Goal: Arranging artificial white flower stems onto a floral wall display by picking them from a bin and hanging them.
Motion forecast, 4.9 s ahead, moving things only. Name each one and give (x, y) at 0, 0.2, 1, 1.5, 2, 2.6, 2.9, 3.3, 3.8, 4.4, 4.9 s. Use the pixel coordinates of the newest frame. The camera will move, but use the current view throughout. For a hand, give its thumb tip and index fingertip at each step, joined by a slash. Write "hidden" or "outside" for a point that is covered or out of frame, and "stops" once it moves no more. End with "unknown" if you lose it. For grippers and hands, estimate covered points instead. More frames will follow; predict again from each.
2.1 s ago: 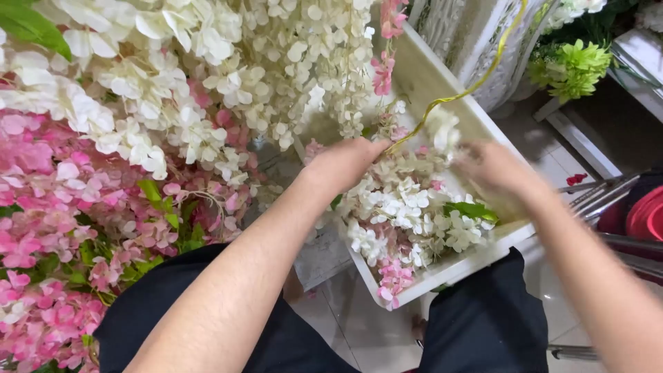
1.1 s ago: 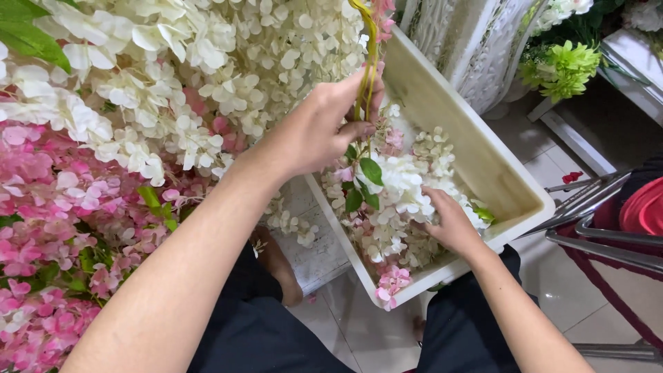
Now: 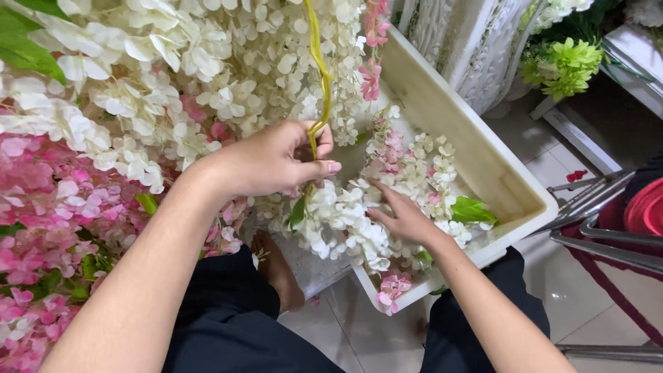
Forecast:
white wisteria spray with yellow-green stem: (334, 212) (331, 217) (307, 218) (291, 225) (280, 232) (309, 230) (305, 242) (284, 233) (274, 243) (259, 242) (277, 241)
pink and cream flower sprig: (388, 153) (388, 153) (388, 153) (388, 153) (388, 153) (388, 153) (388, 153) (388, 153) (388, 153) (345, 166) (380, 157)
left hand: (328, 171)/(317, 170) (329, 153)/(310, 156) (286, 109)/(265, 115) (259, 127)/(228, 130) (253, 131)/(228, 138) (258, 134)/(244, 141) (282, 143)/(268, 150) (269, 148)/(252, 157) (267, 154)/(258, 160) (254, 163)/(244, 169) (258, 162)/(248, 171)
right hand: (368, 212)/(370, 182) (391, 202)/(393, 184) (404, 233)/(387, 181) (402, 231)/(396, 197) (393, 222)/(399, 204) (414, 216)/(418, 200) (396, 221)/(399, 195) (372, 224)/(365, 208) (365, 200)/(367, 191) (330, 186)/(339, 185) (436, 162)/(429, 171)

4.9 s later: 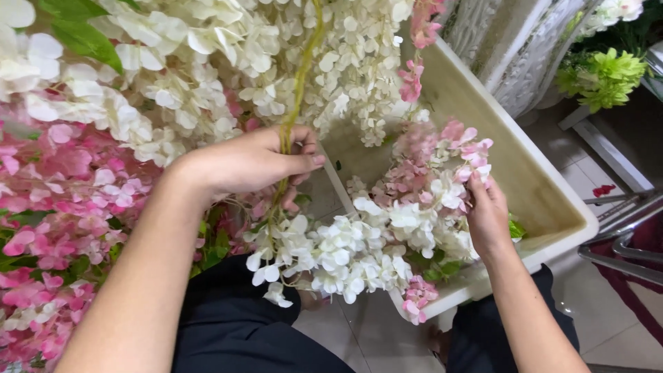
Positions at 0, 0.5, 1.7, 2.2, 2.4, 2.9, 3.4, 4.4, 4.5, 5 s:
white wisteria spray with yellow-green stem: (326, 247) (340, 251) (337, 252) (339, 250) (338, 249) (328, 251) (338, 232) (330, 235) (329, 232) (337, 236)
pink and cream flower sprig: (427, 164) (435, 168) (444, 178) (443, 178) (449, 180) (450, 186) stops
left hand: (312, 163)/(300, 171) (334, 171)/(324, 179) (322, 172)/(323, 188) (321, 169)/(320, 184) (323, 170)/(322, 185) (321, 163)/(322, 177) (323, 154)/(321, 169) (323, 151)/(323, 168) (322, 151)/(321, 168) (331, 161)/(332, 168)
right hand: (475, 171)/(466, 179) (456, 189)/(453, 199) (478, 171)/(470, 179) (477, 185)/(481, 196) (460, 211)/(492, 180) (379, 241)/(377, 220) (457, 208)/(447, 207) (405, 253)/(406, 255) (416, 240)/(414, 243) (481, 215)/(469, 205)

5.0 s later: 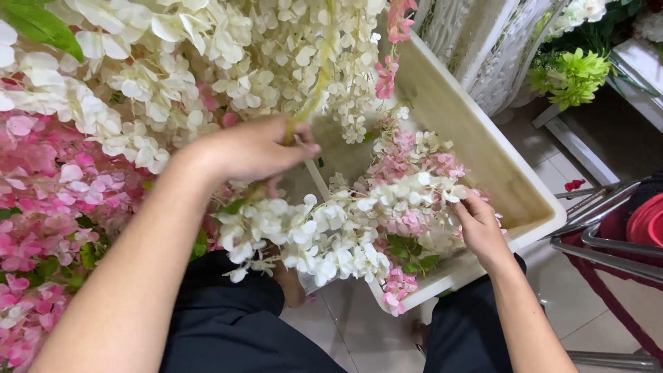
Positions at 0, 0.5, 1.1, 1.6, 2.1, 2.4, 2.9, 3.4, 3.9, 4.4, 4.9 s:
white wisteria spray with yellow-green stem: (316, 228) (331, 233) (338, 224) (335, 220) (337, 222) (332, 226) (340, 236) (329, 233) (327, 223) (318, 205) (319, 211)
left hand: (305, 150)/(307, 159) (364, 175)/(361, 180) (395, 178)/(383, 180) (373, 154)/(364, 166) (347, 178)/(339, 177) (345, 187)/(335, 176) (347, 251)/(329, 201) (329, 231)/(324, 221) (338, 221)/(325, 212) (323, 195)/(312, 182) (316, 212)/(306, 193)
right hand: (457, 205)/(447, 196) (433, 197)/(428, 182) (443, 181)/(447, 174) (445, 186)/(465, 185) (415, 202)/(476, 171) (410, 230)/(431, 233) (379, 226)/(380, 218) (412, 216)/(412, 212) (374, 216)/(387, 190) (384, 218)/(385, 219) (377, 226)/(384, 232)

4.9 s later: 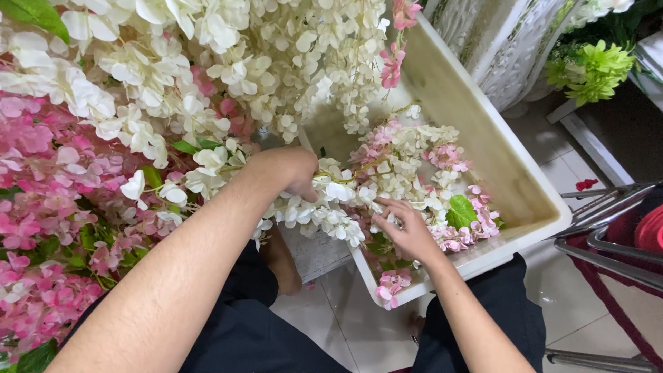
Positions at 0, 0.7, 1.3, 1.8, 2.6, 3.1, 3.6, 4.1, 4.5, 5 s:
white wisteria spray with yellow-green stem: (316, 202) (319, 211) (311, 223) (322, 230) (279, 234) (279, 222) (242, 226) (250, 219) (251, 220) (299, 200)
left hand: (313, 203)/(304, 183) (306, 211)/(302, 192) (350, 230)/(315, 192) (346, 207)/(319, 194) (330, 207)/(325, 184) (290, 192)/(275, 186) (294, 195)/(293, 189) (298, 182)/(302, 180) (286, 182)/(289, 182) (296, 182)/(289, 183)
right hand: (375, 219)/(382, 226) (368, 217)/(372, 214) (367, 215)/(372, 219) (371, 212)/(375, 197) (352, 254)/(357, 246) (315, 233)/(321, 220) (328, 217)/(334, 212) (300, 214)/(307, 188) (331, 206)/(330, 174) (350, 185)/(349, 175)

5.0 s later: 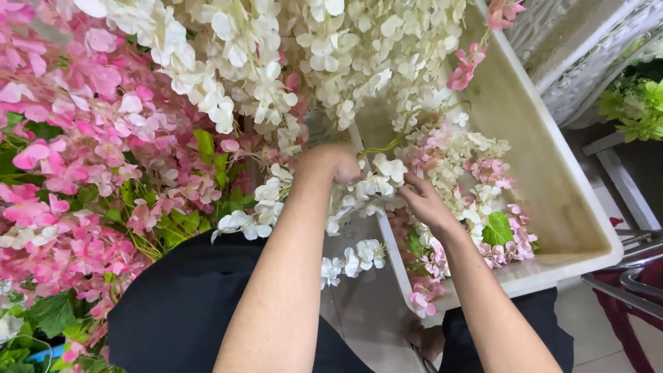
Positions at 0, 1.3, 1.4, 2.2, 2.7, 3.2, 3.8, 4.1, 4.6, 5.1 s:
white wisteria spray with yellow-green stem: (347, 197) (353, 221) (359, 218) (398, 223) (391, 203) (393, 200) (428, 212) (434, 212) (432, 213) (429, 206)
left hand: (353, 179)/(342, 178) (373, 195)/(370, 188) (377, 205)/(374, 197) (392, 235)/(387, 223) (382, 195)/(378, 195) (375, 191)/(372, 178) (427, 210)/(436, 172) (428, 215)/(430, 197) (430, 208)/(431, 196) (426, 203)/(428, 188)
right hand: (401, 192)/(399, 181) (423, 222)/(425, 190) (420, 226)/(424, 197) (445, 201)/(456, 206) (450, 219)/(460, 210) (461, 214)/(471, 213) (459, 213)/(464, 206) (455, 214)/(458, 205) (445, 226)/(452, 209) (433, 212)/(431, 206)

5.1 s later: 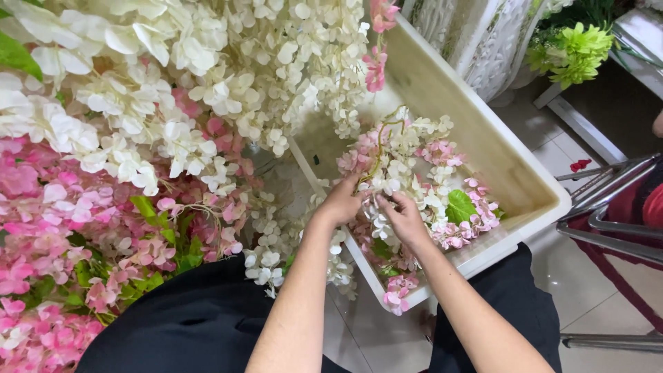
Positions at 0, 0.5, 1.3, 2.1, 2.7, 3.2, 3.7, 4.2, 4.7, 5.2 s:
left hand: (365, 193)/(367, 178) (369, 202)/(363, 189) (375, 204)/(367, 191) (378, 208)/(376, 203) (379, 198)/(376, 189) (375, 200)/(375, 189) (372, 193)/(372, 194) (373, 191)/(373, 195) (369, 184)/(368, 195) (382, 202)/(380, 198)
right hand: (380, 199)/(378, 194) (385, 199)/(385, 199) (389, 191)/(389, 193) (390, 193)/(388, 192) (388, 197)/(385, 194) (389, 196)/(388, 190) (390, 197)/(396, 185) (391, 194)/(395, 184) (383, 196)/(388, 182) (391, 219)/(383, 193)

